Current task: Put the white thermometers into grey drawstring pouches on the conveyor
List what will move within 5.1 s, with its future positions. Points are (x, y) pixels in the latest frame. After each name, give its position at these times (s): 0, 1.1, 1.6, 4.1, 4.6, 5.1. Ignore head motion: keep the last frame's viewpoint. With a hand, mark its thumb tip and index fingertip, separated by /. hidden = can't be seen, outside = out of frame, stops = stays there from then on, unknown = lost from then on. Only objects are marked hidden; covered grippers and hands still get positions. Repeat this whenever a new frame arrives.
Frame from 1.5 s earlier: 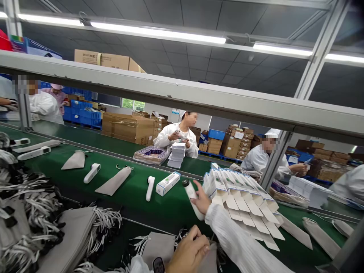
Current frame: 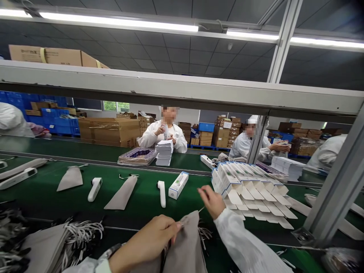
white thermometer: (162, 193) (162, 193) (181, 201) hidden hidden hidden
grey drawstring pouch: (185, 246) (275, 215) stops
grey drawstring pouch: hidden outside outside (195, 272) (231, 204) (237, 196)
left hand: (184, 222)/(176, 241) (189, 264)/(202, 244) (188, 244)/(189, 247) (189, 249)/(181, 257) (192, 250)/(184, 245) (188, 255)/(189, 255)
right hand: (200, 190)/(201, 193) (192, 195)/(192, 190) (187, 193)/(190, 179) unknown

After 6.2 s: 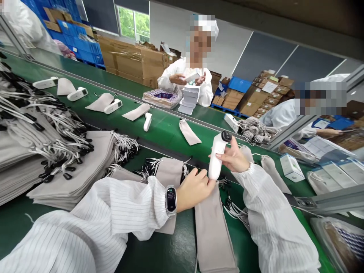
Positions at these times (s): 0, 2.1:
grey drawstring pouch: (213, 227) (232, 191)
left hand: (209, 183)/(208, 185) (217, 151)/(200, 161)
right hand: (219, 155)/(224, 134) (243, 140)/(236, 141)

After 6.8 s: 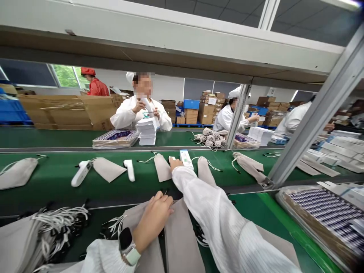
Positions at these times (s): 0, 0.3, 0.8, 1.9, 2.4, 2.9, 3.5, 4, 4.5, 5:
white thermometer: (130, 169) (130, 169) (130, 169) (130, 169) (163, 164) (174, 163) hidden hidden hidden hidden
white thermometer: (81, 173) (81, 173) (81, 173) (81, 173) (81, 173) (81, 173) (81, 173) (81, 173) (81, 173) (173, 164)
grey drawstring pouch: (182, 239) (182, 235) (166, 230) (200, 170) (260, 164) stops
grey drawstring pouch: hidden hidden (186, 240) (186, 240) (186, 240) (181, 234) (162, 216) (160, 240) (199, 171) (247, 171)
left hand: (171, 208)/(170, 212) (174, 198)/(169, 204) (162, 181)/(160, 186) (172, 207)/(174, 199) (168, 208)/(168, 208) (173, 195)/(169, 201) (161, 181)/(159, 187) (156, 176)/(159, 188) (179, 232)/(184, 224) (167, 209)/(172, 206)
right hand: (170, 165)/(168, 161) (171, 162)/(176, 149) (160, 176)/(162, 188) (200, 161)/(205, 153) (168, 173)/(168, 164) (178, 160)/(183, 143) (164, 171)/(167, 184) (167, 195)/(157, 185) (201, 161)/(207, 152) (174, 176)/(171, 173)

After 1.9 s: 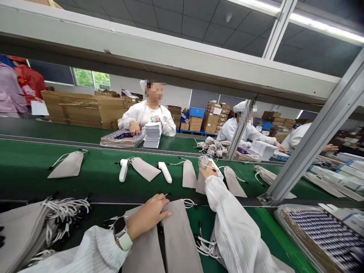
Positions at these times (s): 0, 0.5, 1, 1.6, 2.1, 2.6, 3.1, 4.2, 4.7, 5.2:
white thermometer: (165, 172) (169, 167) (181, 165) hidden hidden hidden hidden hidden hidden hidden
white thermometer: (123, 170) (123, 170) (123, 170) (123, 170) (123, 170) (123, 170) (179, 167) (188, 167) hidden hidden
grey drawstring pouch: (202, 176) (258, 175) stops
grey drawstring pouch: (181, 239) (181, 239) (179, 234) (165, 212) (167, 223) (201, 176) (244, 179) stops
grey drawstring pouch: hidden hidden hidden hidden hidden (177, 232) (177, 232) (183, 223) (158, 218) (148, 221)
left hand: (171, 210)/(174, 203) (167, 210)/(167, 210) (174, 197)/(169, 203) (164, 182)/(161, 188) (162, 176)/(162, 188) (176, 235)/(182, 228) (166, 212)/(171, 210) (176, 199)/(168, 207) (166, 184)/(161, 191) (156, 175)/(153, 184)
right hand: (202, 168)/(207, 161) (170, 177)/(171, 168) (181, 165)/(187, 149) (167, 174)/(168, 187) (168, 197)/(160, 186) (203, 168)/(210, 160) (175, 180)/(173, 177) (171, 171)/(179, 152) (164, 173)/(163, 181) (166, 172)/(167, 185)

